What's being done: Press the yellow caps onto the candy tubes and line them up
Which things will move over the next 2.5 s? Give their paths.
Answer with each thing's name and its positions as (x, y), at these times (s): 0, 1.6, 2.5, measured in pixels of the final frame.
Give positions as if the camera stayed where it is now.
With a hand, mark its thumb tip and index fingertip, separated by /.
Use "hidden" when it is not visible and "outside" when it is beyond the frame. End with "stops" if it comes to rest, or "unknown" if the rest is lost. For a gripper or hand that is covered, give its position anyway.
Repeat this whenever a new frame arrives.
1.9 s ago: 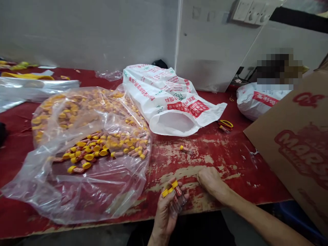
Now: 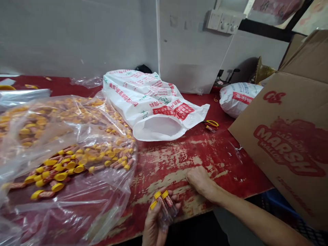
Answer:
bunch of yellow-capped candy tubes: (164, 207) (165, 205) (163, 214)
left hand: (161, 200)/(162, 190) (152, 205)/(161, 192) (155, 212)/(163, 193)
right hand: (193, 176)/(190, 182) (208, 133)/(208, 132) (194, 178)/(196, 184)

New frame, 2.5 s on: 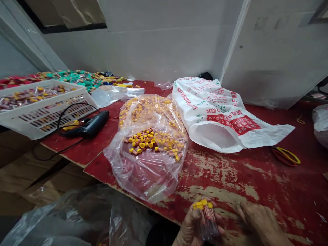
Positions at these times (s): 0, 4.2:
left hand: (199, 211)/(207, 198) (157, 153)/(156, 153)
right hand: (242, 207)/(243, 215) (245, 243)/(238, 238)

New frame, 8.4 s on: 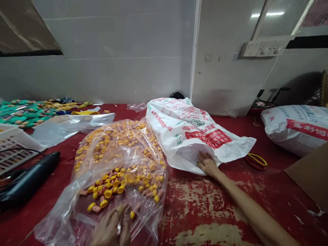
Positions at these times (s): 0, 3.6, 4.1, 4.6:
right hand: (199, 161)/(197, 155) (201, 84)/(199, 86) (193, 138)/(191, 128) (196, 128)/(197, 122)

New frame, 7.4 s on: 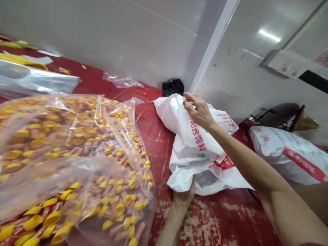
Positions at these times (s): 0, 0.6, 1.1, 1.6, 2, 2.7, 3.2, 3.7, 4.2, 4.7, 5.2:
white printed woven sack: (200, 147) (206, 145) (224, 153) (240, 164) (238, 172) (252, 175) (235, 166) (233, 173) (244, 181) stops
left hand: (193, 179)/(193, 174) (198, 183)/(201, 176) (200, 187)/(197, 176) (230, 198)/(219, 181) (203, 217)/(196, 196) (202, 179)/(202, 169) (193, 178)/(189, 176) outside outside unknown
right hand: (186, 104)/(183, 101) (228, 178)/(223, 177) (241, 201)/(244, 192) (219, 207)/(218, 194) (223, 208)/(219, 209) (227, 211)/(236, 195) (220, 205)/(221, 193) (225, 212)/(225, 200) (216, 211)/(210, 204) (197, 203)/(195, 190) outside

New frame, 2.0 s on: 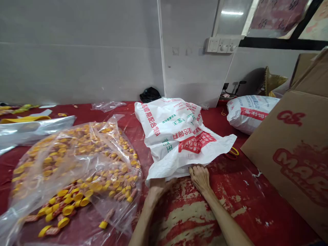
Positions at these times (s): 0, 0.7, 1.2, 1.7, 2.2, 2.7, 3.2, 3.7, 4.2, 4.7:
white printed woven sack: (178, 137) (185, 135) (182, 135) (180, 139) stops
yellow cap with candy insert: (106, 221) (106, 221) (106, 221) (106, 221) (106, 224) outside outside outside outside outside
left hand: (174, 176)/(169, 166) (164, 151)/(165, 146) (165, 155)/(165, 155) (159, 201)/(162, 192) (103, 228)/(107, 225) outside outside/(162, 240) outside/(164, 245) outside outside
right hand: (192, 168)/(192, 170) (194, 168)/(197, 155) (191, 167)/(192, 159) (193, 170)/(194, 163) (183, 170)/(181, 167) (172, 170)/(170, 163) (190, 233)/(191, 214) outside/(184, 229) outside outside/(181, 244)

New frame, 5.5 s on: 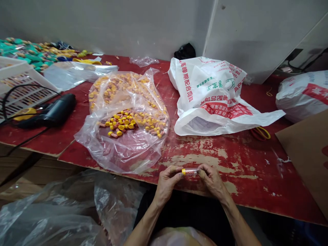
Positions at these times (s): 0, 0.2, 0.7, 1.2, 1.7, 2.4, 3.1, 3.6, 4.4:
yellow cap with candy insert: (184, 172) (184, 171) (183, 174) (193, 140) stops
clear plastic candy tube: (192, 172) (192, 171) (188, 174) (197, 144) stops
yellow cap with candy insert: hidden hidden hidden hidden (146, 130) (178, 157) (188, 167) (184, 166) (186, 154)
clear plastic candy tube: hidden hidden hidden hidden hidden (200, 145) (198, 166) (193, 165) (194, 156)
left hand: (184, 174)/(183, 171) (184, 173)/(184, 170) (185, 175)/(185, 172) (143, 140)/(146, 140) (156, 135)/(157, 135) (177, 161)/(175, 156) (187, 170)/(185, 163) (182, 167)/(183, 165) (167, 160)/(168, 156)
right hand: (198, 170)/(199, 175) (198, 169)/(198, 173) (195, 166)/(195, 172) (201, 145)/(200, 143) (198, 127)/(196, 126) (200, 143)/(202, 136) (198, 168)/(197, 160) (194, 168)/(192, 164) (194, 158)/(193, 156)

